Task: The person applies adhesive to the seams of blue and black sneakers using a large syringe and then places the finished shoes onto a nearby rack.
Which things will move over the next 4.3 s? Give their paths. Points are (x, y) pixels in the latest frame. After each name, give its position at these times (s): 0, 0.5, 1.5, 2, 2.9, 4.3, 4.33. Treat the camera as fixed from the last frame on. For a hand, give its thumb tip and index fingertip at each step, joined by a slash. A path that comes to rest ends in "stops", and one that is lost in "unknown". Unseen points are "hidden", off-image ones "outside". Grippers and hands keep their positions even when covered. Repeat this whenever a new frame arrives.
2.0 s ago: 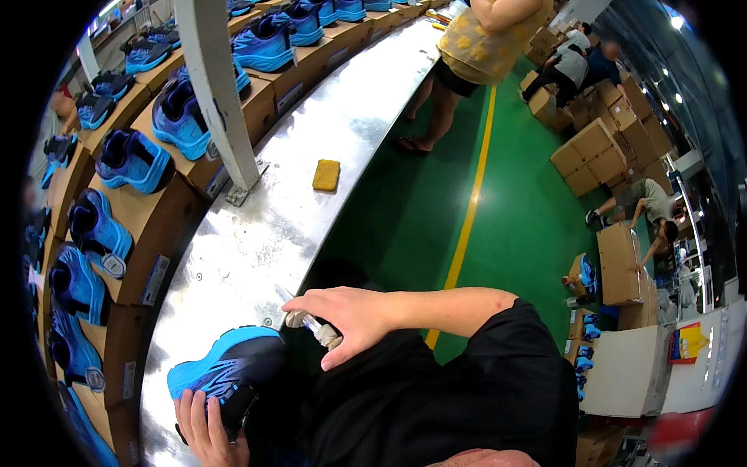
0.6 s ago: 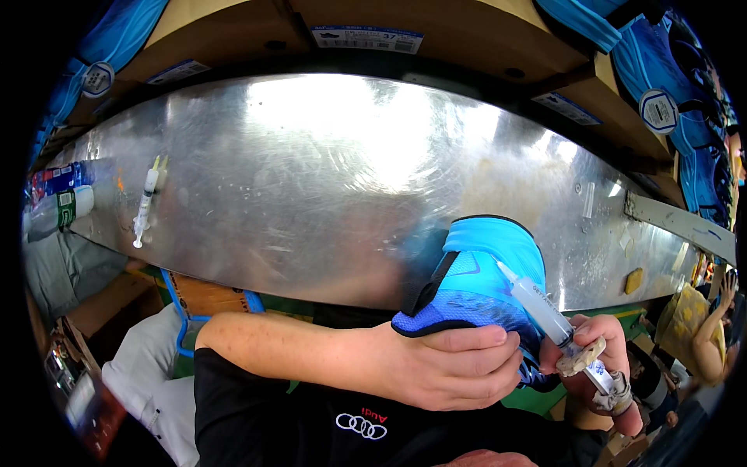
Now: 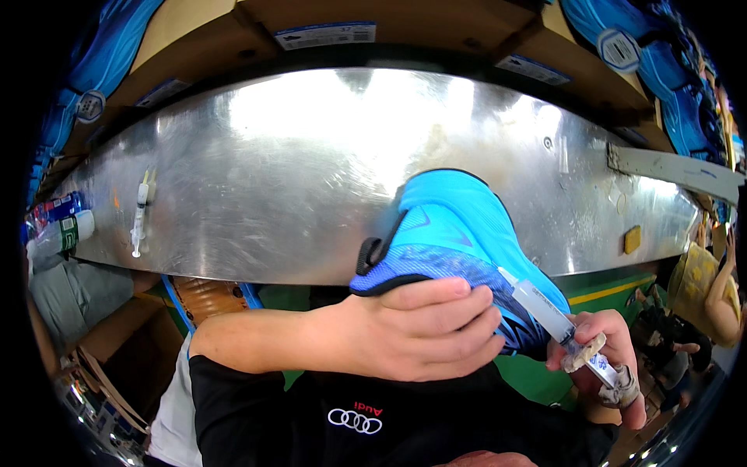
large glue syringe with taped grip: (560, 328) (573, 346) (566, 340) (570, 387) (563, 376) (508, 327) (522, 326)
blue and black sneaker: (453, 255) (468, 265) (459, 268) (461, 324) (442, 324) (394, 300) (397, 298)
left hand: (456, 339)/(487, 341) (444, 322)/(478, 330) (388, 298)/(448, 303) (415, 364)/(453, 369) (428, 376)/(455, 380) (311, 349)/(345, 331) (329, 351)/(369, 338)
right hand: (638, 431)/(578, 324) (628, 425)/(584, 341) (507, 406)/(571, 339) (499, 454)/(567, 409) (490, 452)/(560, 402) (470, 351)/(518, 314) (482, 348)/(533, 314)

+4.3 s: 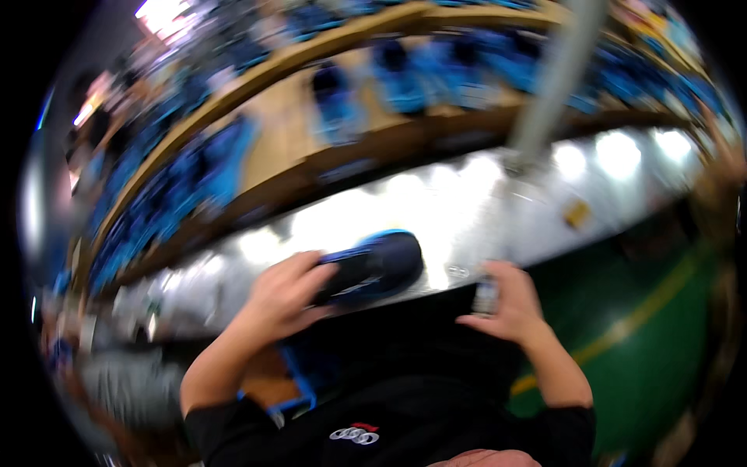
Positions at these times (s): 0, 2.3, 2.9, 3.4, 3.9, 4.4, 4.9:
large glue syringe with taped grip: (486, 292) (457, 301) (497, 304) (510, 336) (453, 343) (385, 320) (373, 310)
blue and black sneaker: (360, 269) (334, 135) (334, 135) hidden hidden hidden hidden
blue and black sneaker: hidden (301, 232) (375, 307) (370, 329) (372, 322) stops
left hand: (326, 309)/(332, 270) (266, 289)/(250, 268) (321, 330)/(333, 321) (359, 358)/(372, 355) (361, 362)/(372, 360) (367, 369)/(376, 361) (362, 375)/(372, 360)
right hand: (464, 327)/(486, 276) (429, 346)/(452, 291) (466, 345)/(498, 277) (525, 415)/(523, 323) (532, 398)/(447, 327) (419, 366)/(383, 315) (380, 339)/(374, 308)

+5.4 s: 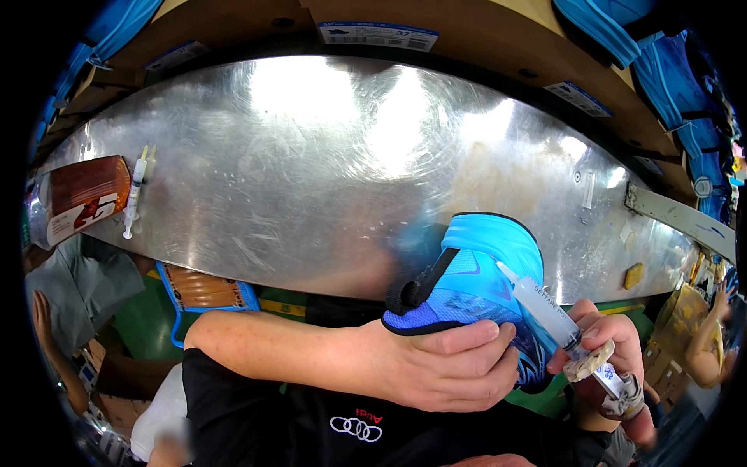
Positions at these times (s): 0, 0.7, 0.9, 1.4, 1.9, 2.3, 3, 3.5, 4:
large glue syringe with taped grip: (565, 332) (572, 355) (573, 366) (571, 376) (568, 375) (577, 385) (597, 329) (612, 318) (558, 281)
blue and black sneaker: (481, 294) (471, 277) (469, 275) (462, 278) (462, 277) (461, 277) (455, 280) (480, 269) hidden
left hand: (475, 378)/(505, 370) (477, 355)/(507, 360) (474, 350)/(505, 359) (458, 333)/(494, 347) (462, 328)/(492, 336) (453, 330)/(490, 338) (452, 338)/(482, 351) (398, 321)/(469, 328) unknown
right hand: (641, 431)/(586, 338) (634, 441)/(585, 359) (630, 438)/(586, 366) (610, 440)/(581, 375) (601, 439)/(577, 376) (542, 461)/(581, 405) (536, 439)/(608, 344) (608, 391)/(617, 302) (499, 326)/(556, 284)

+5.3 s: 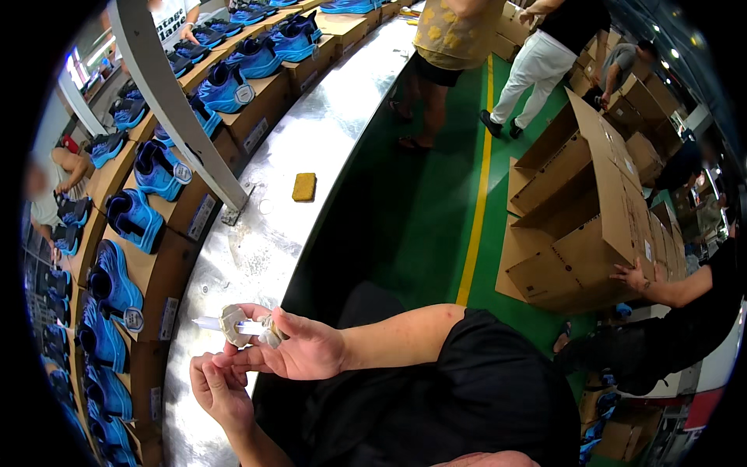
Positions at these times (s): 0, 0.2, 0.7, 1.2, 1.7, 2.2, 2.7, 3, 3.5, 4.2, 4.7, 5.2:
large glue syringe with taped grip: (233, 326) (235, 328) (254, 346) (287, 301) (293, 307) (242, 377) (237, 368) (228, 370) (218, 390) (236, 404) (263, 390) (274, 402)
blue and black sneaker: hidden hidden hidden hidden hidden (95, 425) (95, 425) (95, 425) (113, 442) outside outside (200, 459)
left hand: (197, 362)/(216, 369) (204, 375)/(219, 386) (193, 422)/(177, 410) (206, 423)/(200, 411) (208, 424)/(209, 423) outside outside (116, 460)/(117, 451) unknown
right hand: (280, 308)/(219, 317) (284, 318)/(219, 318) (280, 342)/(248, 332) (307, 320)/(299, 315) (316, 322)/(315, 318) (271, 412)/(232, 366) (268, 407)/(223, 371) (262, 397)/(215, 370) (251, 426)/(207, 394) (264, 446)/(219, 401) (273, 438)/(247, 373) (287, 448)/(257, 385)

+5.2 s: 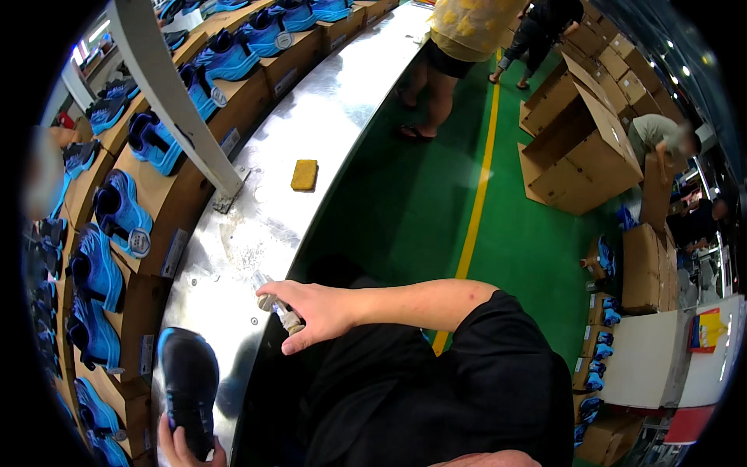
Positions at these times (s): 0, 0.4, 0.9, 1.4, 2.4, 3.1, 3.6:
large glue syringe with taped grip: (275, 305) (278, 315) (252, 330) (213, 364) (225, 365) (295, 337) (339, 310)
blue and black sneaker: (189, 388) (218, 395) (232, 388) (235, 379) (232, 380) (230, 377) (237, 369)
left hand: (206, 439)/(180, 424) (222, 433)/(206, 410) (258, 417)/(251, 409) (263, 417)/(252, 404) (261, 414)/(252, 403) (258, 408)/(253, 395) (248, 400)/(246, 381)
right hand: (286, 354)/(259, 291) (299, 354)/(270, 289) (291, 366)/(240, 313) (187, 388)/(201, 361) (197, 403)/(224, 357) (336, 339)/(293, 324) (420, 295)/(344, 300)

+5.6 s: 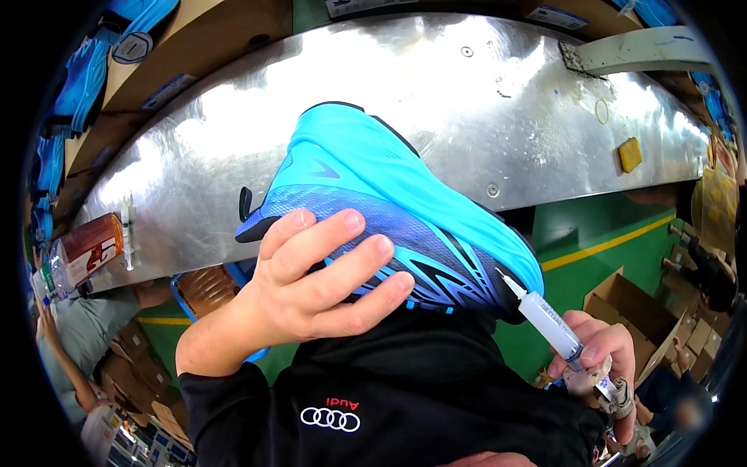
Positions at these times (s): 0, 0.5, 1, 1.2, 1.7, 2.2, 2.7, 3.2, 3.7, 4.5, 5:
large glue syringe with taped grip: (567, 344) (561, 332) (576, 340) (579, 341) (571, 296) (603, 231) (557, 195) (490, 144) (492, 153) (543, 170) (566, 218)
blue and black sneaker: (394, 216) (381, 211) (396, 211) (400, 214) (401, 208) (397, 222) (373, 181) outside outside hidden hidden
blue and black sneaker: hidden hidden hidden hidden hidden hidden hidden hidden (118, 32) (191, 219) (304, 234)
left hand: (372, 277)/(400, 285) (367, 284)/(402, 301) (373, 283)/(408, 291) (367, 283)/(404, 290) (377, 277)/(413, 279) (378, 281)/(414, 275) (273, 246)/(267, 185) unknown
right hand: (619, 443)/(583, 357) (620, 439)/(576, 343) (624, 443)/(590, 355) (618, 446)/(596, 362) (500, 417)/(565, 335) (550, 397)/(606, 212) (520, 248)/(562, 156) (447, 207)/(487, 143) (455, 196)/(495, 129) (537, 202)/(547, 136) (587, 302)/(560, 182)

